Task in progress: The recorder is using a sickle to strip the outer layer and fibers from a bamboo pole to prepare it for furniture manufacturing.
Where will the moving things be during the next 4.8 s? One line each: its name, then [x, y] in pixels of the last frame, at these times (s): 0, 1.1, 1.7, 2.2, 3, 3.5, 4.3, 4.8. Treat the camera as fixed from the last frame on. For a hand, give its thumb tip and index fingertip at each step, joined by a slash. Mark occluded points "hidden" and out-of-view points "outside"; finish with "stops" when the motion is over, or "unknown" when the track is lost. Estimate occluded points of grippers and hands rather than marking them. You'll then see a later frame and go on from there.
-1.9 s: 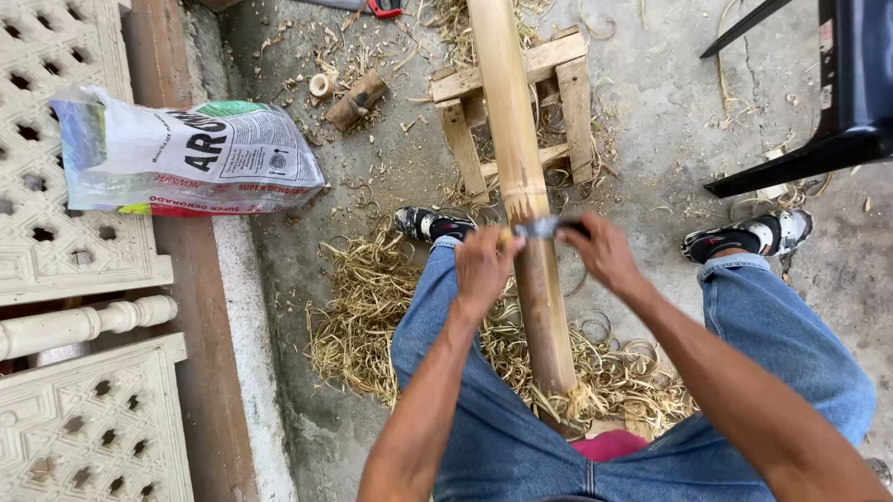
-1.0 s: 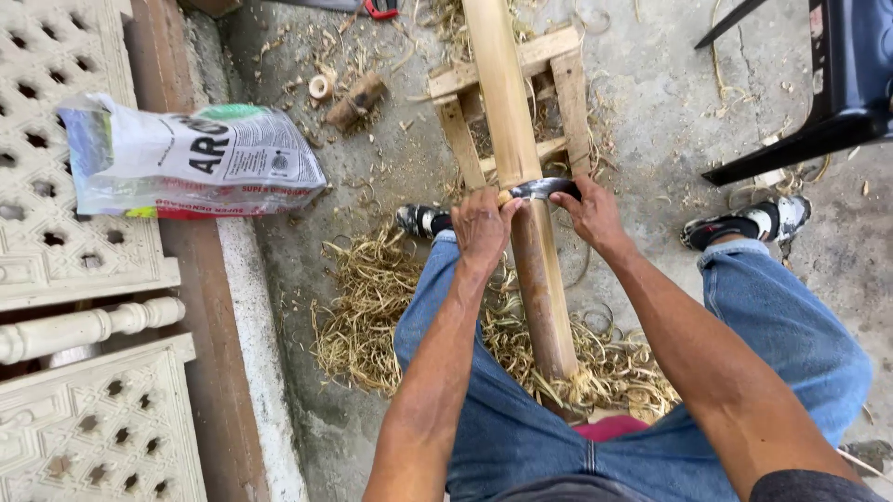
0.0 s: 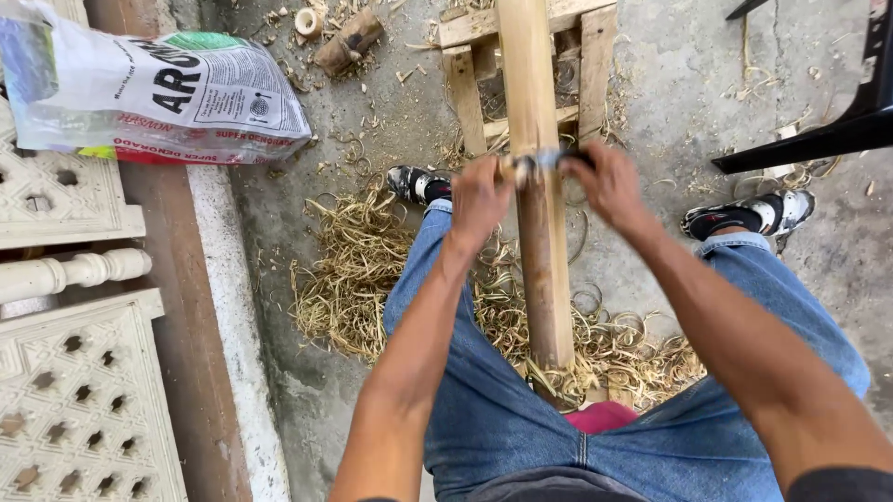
curved sickle with wooden handle: [541, 160] [556, 212] [549, 244] [534, 101] [562, 363] [532, 128] [545, 190] [559, 314]
left hand: [510, 169]/[502, 171] [534, 229]/[516, 224] [521, 254]/[511, 248] [514, 117]/[495, 124] [534, 373]/[518, 355] [513, 139]/[496, 140] [529, 205]/[507, 199] [526, 326]/[517, 316]
right hand: [565, 157]/[567, 157] [577, 216]/[589, 216] [576, 247]/[583, 251] [556, 102]/[573, 102] [588, 363]/[598, 367] [554, 124]/[562, 125] [563, 199]/[583, 189] [573, 323]/[589, 323]

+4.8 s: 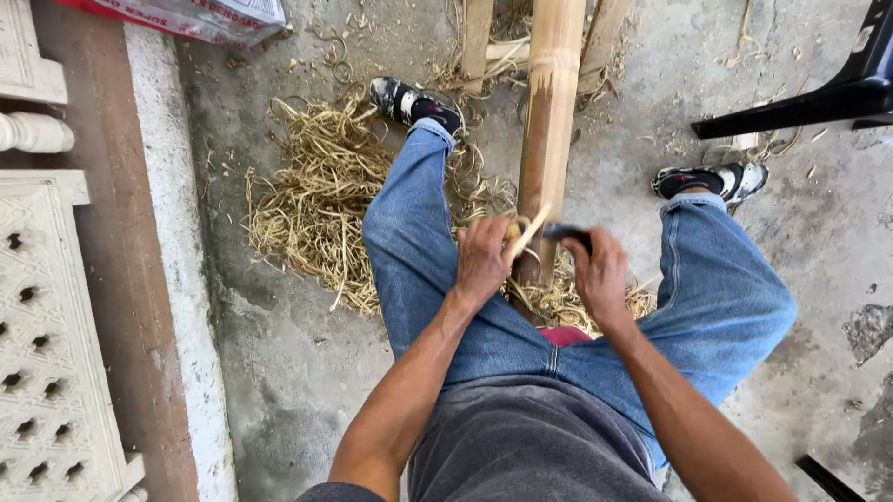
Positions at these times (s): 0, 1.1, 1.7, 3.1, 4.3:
curved sickle with wooden handle: [554, 231] [560, 86] [533, 289] [548, 184] [550, 87]
left hand: [521, 239]/[512, 229] [542, 95]/[523, 85] [510, 290]/[496, 273] [527, 194]/[509, 186] [531, 101]/[512, 103]
right hand: [567, 240]/[580, 244] [578, 90]/[598, 94] [550, 293]/[568, 305] [564, 195]/[586, 200] [571, 98]/[594, 102]

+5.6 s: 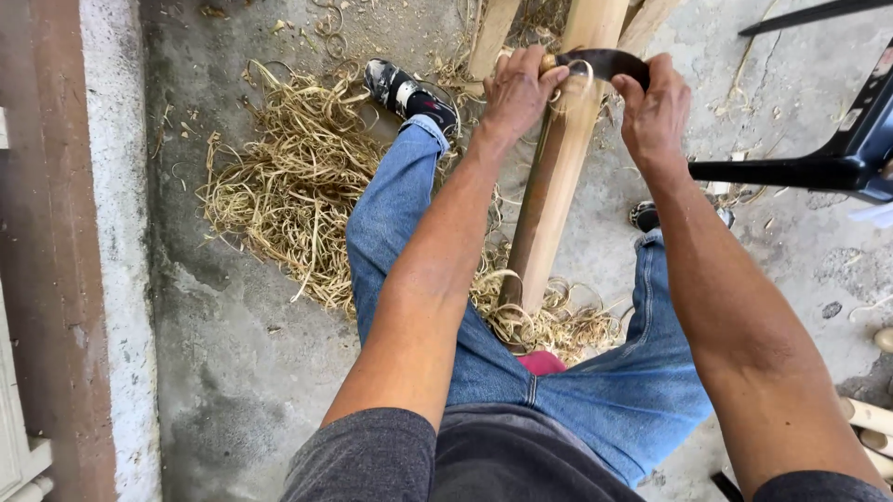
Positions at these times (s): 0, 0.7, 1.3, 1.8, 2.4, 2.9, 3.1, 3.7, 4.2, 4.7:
curved sickle with wooden handle: [592, 61] [541, 235] [578, 168] [615, 75] [573, 278] [545, 297] [420, 219] [385, 241] [467, 250] [477, 269]
long partly peeled bamboo pole: [578, 91] [578, 91] [578, 91] [578, 91] [578, 91] [578, 91] [578, 91] [578, 91] [578, 91] [575, 121]
left hand: [566, 72]/[546, 64] [517, 243]/[502, 231] [549, 173]/[530, 169] [584, 86]/[561, 80] [548, 289]/[529, 268] [490, 320]/[473, 319] [427, 271]/[426, 281] [401, 287]/[394, 291] [489, 246]/[480, 260] [494, 271]/[478, 277]
right hand: [618, 72]/[640, 82] [562, 251]/[585, 258] [600, 177]/[615, 186] [634, 85]/[649, 91] [591, 290]/[611, 299] [637, 336]/[638, 333] [651, 339]/[647, 332] outside [591, 300]/[604, 283] [519, 254]/[528, 238]

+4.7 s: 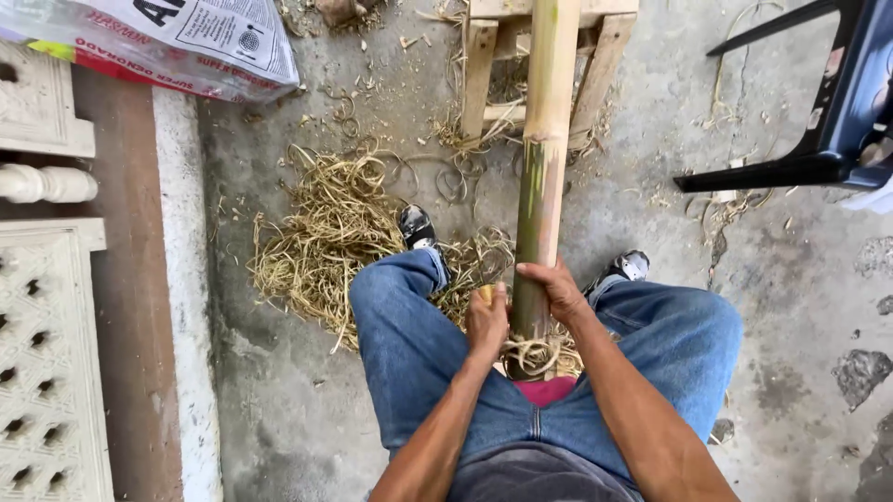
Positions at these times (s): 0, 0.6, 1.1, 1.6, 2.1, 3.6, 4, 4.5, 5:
curved sickle with wooden handle: [488, 283] [420, 202] [508, 132] [554, 45] [559, 112] [556, 93] [558, 180] [548, 302] [566, 69]
long partly peeled bamboo pole: [546, 137] [560, 131] [555, 116] stops
left hand: [504, 283]/[491, 291] [427, 254]/[412, 255] [477, 174]/[465, 184] [529, 60]/[508, 80] [541, 122]/[515, 131] [536, 103]/[514, 113] [540, 194]/[516, 196] [537, 311]/[514, 314] [546, 84]/[522, 91]
right hand: [520, 263]/[529, 247] [527, 263]/[563, 249] [608, 234]/[623, 232] [583, 48]/[602, 47] [578, 120]/[602, 121] [582, 91]/[591, 92] [576, 185]/[598, 188] [570, 313]/[579, 319] [589, 75]/[598, 72]

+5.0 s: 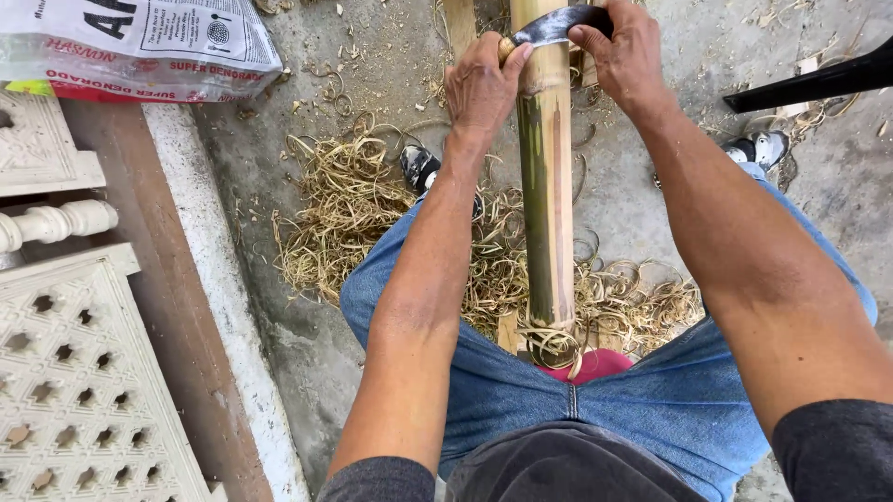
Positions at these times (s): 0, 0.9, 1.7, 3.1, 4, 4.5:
curved sickle with wooden handle: [550, 27] [561, 212] [556, 75] [566, 289] [555, 66] [566, 201]
left hand: [529, 49]/[504, 61] [543, 231]/[517, 232] [538, 94]/[512, 105] [551, 307]/[528, 303] [543, 83]/[513, 87] [554, 220]/[526, 223]
right hand: [578, 29]/[590, 21] [581, 216]/[605, 217] [582, 75]/[590, 71] [588, 287]/[584, 279] [570, 69]/[588, 64] [581, 201]/[597, 201]

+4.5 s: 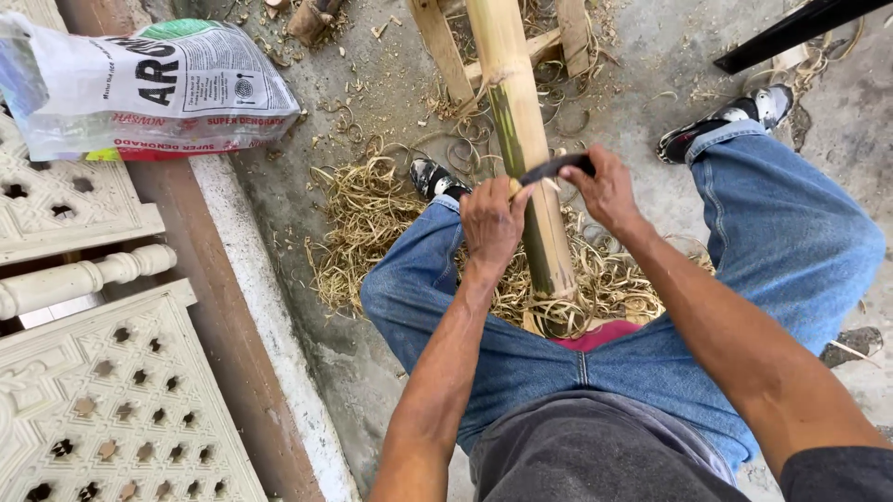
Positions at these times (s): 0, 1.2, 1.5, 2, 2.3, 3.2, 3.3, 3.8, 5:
curved sickle with wooden handle: [546, 170] [532, 63] [545, 134] [581, 298] [549, 184] [560, 272] [557, 241] [498, 49] [501, 87]
left hand: [533, 186]/[510, 195] [516, 79]/[492, 87] [532, 151]/[507, 157] [566, 307]/[544, 305] [536, 205]/[514, 204] [540, 295]/[523, 284] [538, 263]/[525, 265] [481, 63]/[470, 73] [484, 114]/[482, 125]
right hand: [562, 169]/[579, 168] [544, 68]/[560, 59] [561, 137]/[570, 132] [598, 291]/[608, 286] [572, 189]/[588, 190] [585, 267]/[618, 266] [580, 237]/[612, 234] [525, 35]/[553, 35] [517, 79]/[544, 66]

